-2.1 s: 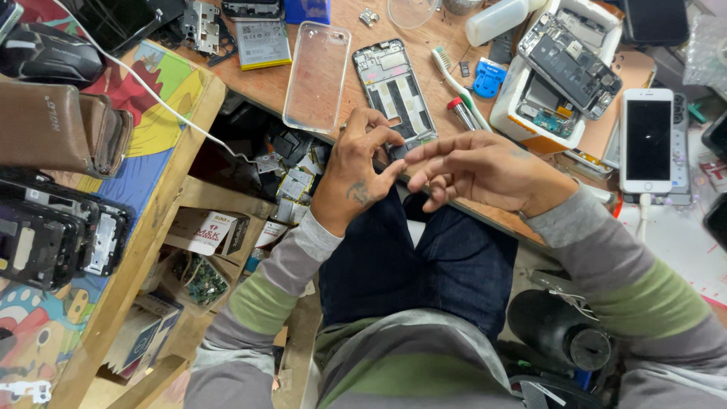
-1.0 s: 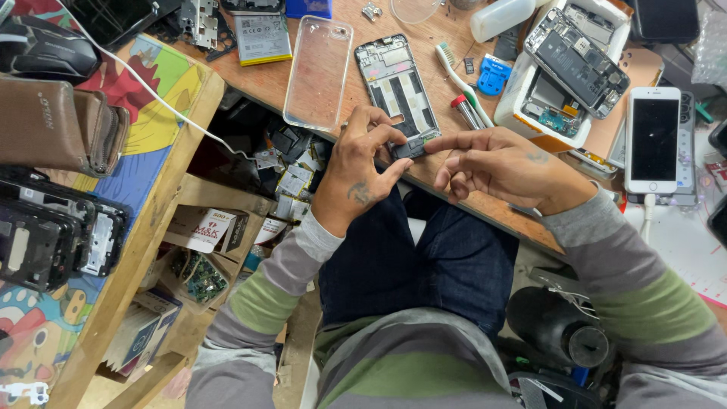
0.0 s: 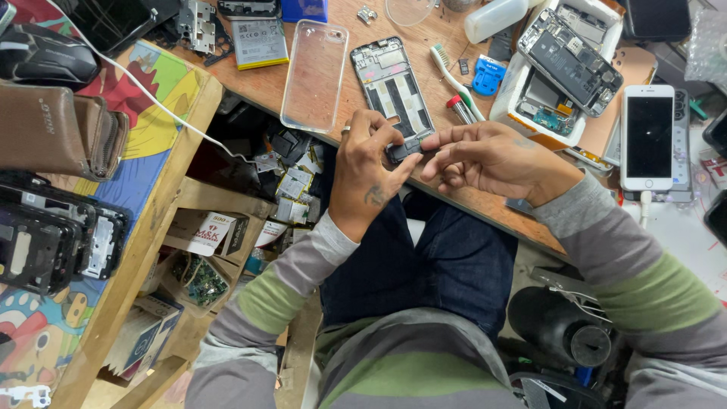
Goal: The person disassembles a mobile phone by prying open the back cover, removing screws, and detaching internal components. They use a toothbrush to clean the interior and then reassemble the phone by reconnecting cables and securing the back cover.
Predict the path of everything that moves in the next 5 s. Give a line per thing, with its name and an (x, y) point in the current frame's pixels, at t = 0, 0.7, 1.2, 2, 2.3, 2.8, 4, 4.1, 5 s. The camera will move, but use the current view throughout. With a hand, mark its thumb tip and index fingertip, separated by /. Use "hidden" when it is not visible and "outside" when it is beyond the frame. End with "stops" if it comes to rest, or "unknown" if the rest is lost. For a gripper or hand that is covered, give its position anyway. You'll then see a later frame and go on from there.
small black speaker module: (406, 149) (407, 148) (406, 135) (343, 102) (289, 87) (336, 84) (402, 233) (408, 236) (410, 233)
left hand: (417, 158)/(397, 143) (422, 150)/(399, 142) (403, 124)/(395, 132) (419, 164)/(407, 133) (415, 165)/(404, 141) (394, 143)/(391, 135) (405, 241)/(396, 238) (411, 244)/(402, 241) (414, 234)/(404, 233)
right hand: (446, 148)/(428, 148) (445, 147)/(429, 145) (444, 143)/(441, 122) (354, 94)/(355, 71) (302, 83)/(298, 63) (358, 91)/(362, 67) (415, 225)/(414, 208) (419, 228)/(418, 211) (425, 227)/(425, 215)

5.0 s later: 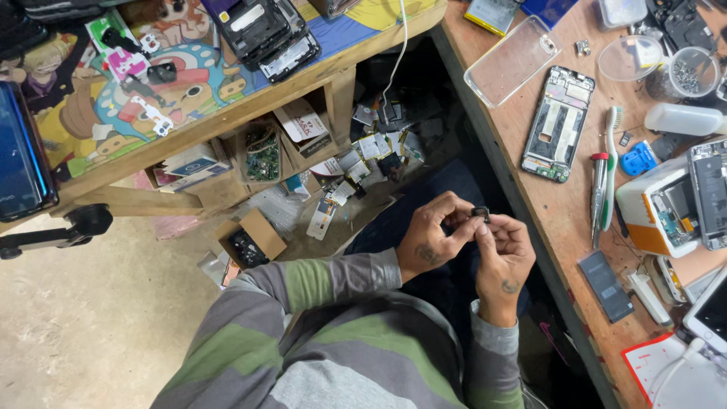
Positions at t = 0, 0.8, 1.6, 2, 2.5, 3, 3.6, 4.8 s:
stripped phone frame: (558, 124) (558, 124) (558, 124) (556, 127) (561, 114) (556, 106) (550, 109) (550, 109)
small black speaker module: (479, 214) (610, 28) stops
small green circuit board: (548, 172) (548, 172) (548, 172) (548, 172) (549, 169) (553, 164) (556, 170) (561, 165)
left hand: (479, 219)/(471, 213) (597, 34)/(610, 9) (535, 148)/(536, 122) (545, 154)/(549, 132) (544, 151)/(545, 138) (540, 159)/(536, 140) (542, 170)/(536, 147) (537, 161)/(535, 143)
right hand: (482, 226)/(490, 217) (516, 228)/(525, 217) (526, 189)/(585, 164) (533, 192)/(581, 174) (549, 185)/(569, 178) (548, 175)/(565, 172) (552, 178)/(567, 174) (537, 189)/(549, 169)

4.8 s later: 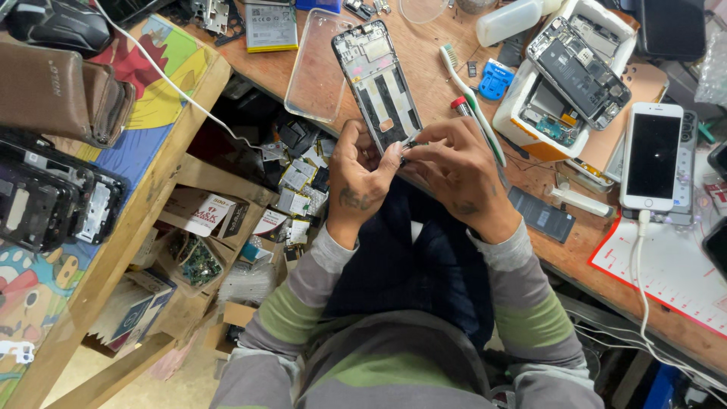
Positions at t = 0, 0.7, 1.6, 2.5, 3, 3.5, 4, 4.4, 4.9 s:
stripped phone frame: (378, 89) (386, 96) (258, 40) (363, 80) (382, 88) (380, 92) (374, 97) (368, 97) (366, 99)
small green circuit board: (409, 147) (454, 145) (426, 115) (384, 26) stops
left hand: (398, 144)/(386, 128) (398, 143)/(391, 128) (306, 123)/(291, 98) (375, 137)/(369, 115) (385, 145)/(384, 122) (391, 154)/(385, 129) (381, 152)/(375, 133) (378, 154)/(369, 139) (375, 155)/(367, 142)
right hand: (415, 169)/(407, 151) (459, 127)/(465, 112) (437, 114)/(443, 100) (433, 128)/(429, 113) (401, 171)/(428, 144) (405, 160)/(418, 155) (435, 154)/(437, 155) (419, 166)/(422, 164) (416, 169)/(419, 165)

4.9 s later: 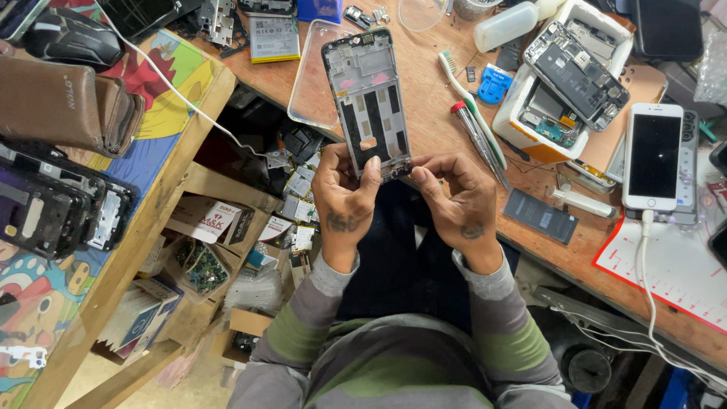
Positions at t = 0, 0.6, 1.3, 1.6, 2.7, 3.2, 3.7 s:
stripped phone frame: (367, 106) (365, 106) (369, 106) (367, 107) (392, 122) (344, 121) (35, 226)
left hand: (377, 160)/(369, 147) (386, 162)/(373, 148) (365, 160)/(367, 152) (369, 163)/(372, 145) (365, 122)/(348, 111) (320, 178)/(314, 163) (70, 266)/(35, 258)
right hand: (417, 172)/(420, 169) (396, 192)/(404, 160) (396, 185)/(429, 162) (398, 185)/(427, 161) (420, 188)/(435, 152) (381, 181)/(385, 146) (127, 221)/(117, 201)

